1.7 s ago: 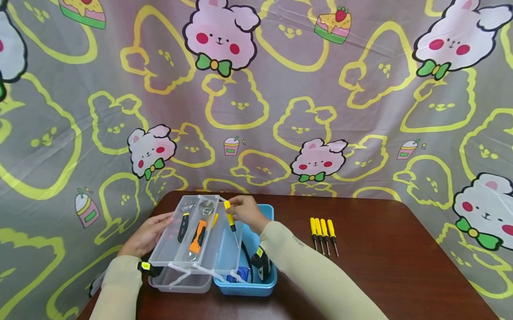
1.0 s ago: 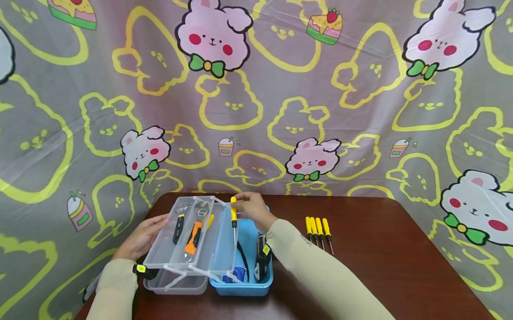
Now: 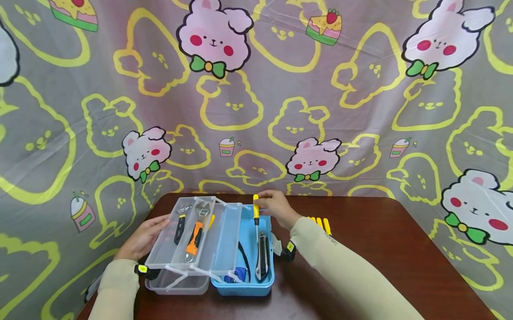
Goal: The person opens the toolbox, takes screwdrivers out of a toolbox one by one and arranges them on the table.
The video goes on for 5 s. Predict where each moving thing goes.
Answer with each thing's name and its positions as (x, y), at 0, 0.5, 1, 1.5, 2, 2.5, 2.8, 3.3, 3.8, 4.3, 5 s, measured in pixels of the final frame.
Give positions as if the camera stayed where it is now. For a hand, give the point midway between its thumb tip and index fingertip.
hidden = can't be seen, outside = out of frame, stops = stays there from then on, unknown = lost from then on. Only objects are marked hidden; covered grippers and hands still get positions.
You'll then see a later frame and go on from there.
yellow-handled screwdriver: (256, 216) (270, 217) (285, 220) (297, 218) (309, 217) (323, 216) (327, 217) (333, 218) (338, 223) (339, 228) (341, 229)
right hand: (254, 200) (268, 201) (280, 201) (291, 201) (303, 200) (316, 201) (321, 203) (326, 206) (330, 210) (330, 215) (333, 219)

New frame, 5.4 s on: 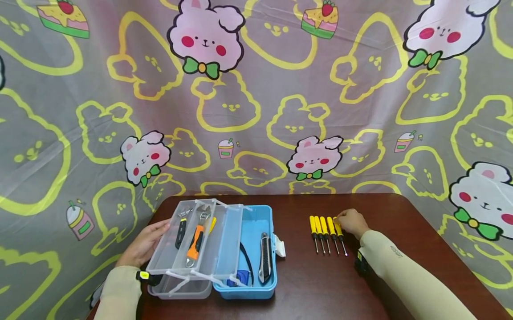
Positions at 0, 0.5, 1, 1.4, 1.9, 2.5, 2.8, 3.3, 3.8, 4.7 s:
right hand: (335, 222) (336, 223) (336, 223) (340, 222) (335, 222) (311, 225) (298, 227) (277, 226) (257, 225) (229, 221)

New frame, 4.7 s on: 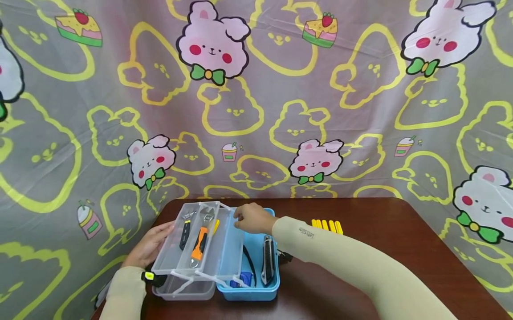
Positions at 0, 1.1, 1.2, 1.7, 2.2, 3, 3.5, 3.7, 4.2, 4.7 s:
yellow-handled screwdriver: (216, 227) (216, 227) (216, 227) (217, 225) (217, 226) (231, 232) (229, 224) stops
right hand: (232, 222) (216, 226) (217, 226) (214, 221) (215, 225) (223, 220) (222, 207) stops

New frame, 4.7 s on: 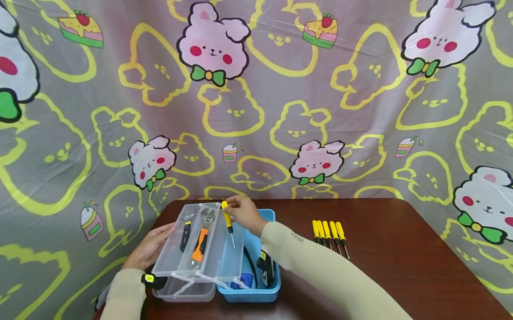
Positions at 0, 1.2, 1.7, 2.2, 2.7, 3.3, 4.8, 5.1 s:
yellow-handled screwdriver: (229, 224) (244, 216) (255, 218) (268, 218) (283, 219) (303, 217) (333, 221) (338, 222)
right hand: (223, 206) (237, 199) (248, 201) (262, 201) (278, 202) (297, 199) (329, 204) (335, 205)

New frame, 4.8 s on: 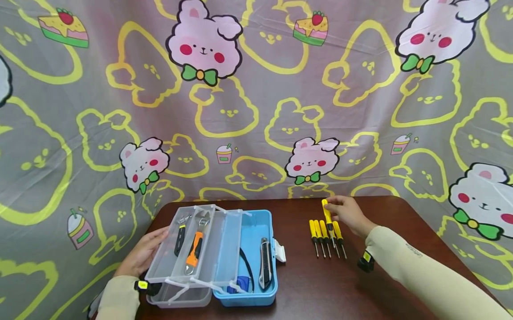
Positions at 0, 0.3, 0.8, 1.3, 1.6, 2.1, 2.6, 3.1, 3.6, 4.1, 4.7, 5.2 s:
yellow-handled screwdriver: (329, 220) (333, 220) (340, 222) (346, 226) (348, 230) (347, 234) (349, 235) (350, 236) (347, 238) stops
right hand: (325, 203) (331, 204) (337, 205) (342, 209) (343, 213) (341, 221) (341, 223) (343, 226) (344, 228) (342, 229) (313, 229) (289, 234)

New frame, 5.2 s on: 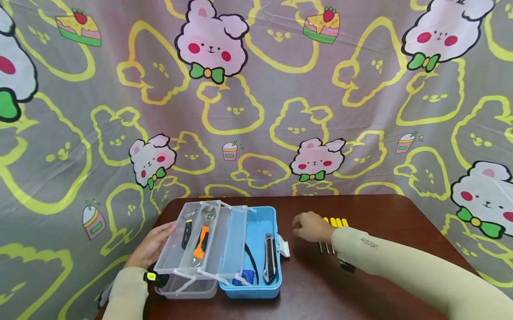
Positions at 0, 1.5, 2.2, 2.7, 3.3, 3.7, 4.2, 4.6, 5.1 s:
right hand: (293, 230) (237, 227) (226, 226) (223, 225) (219, 221) (217, 221) (213, 225) (219, 227) (223, 226)

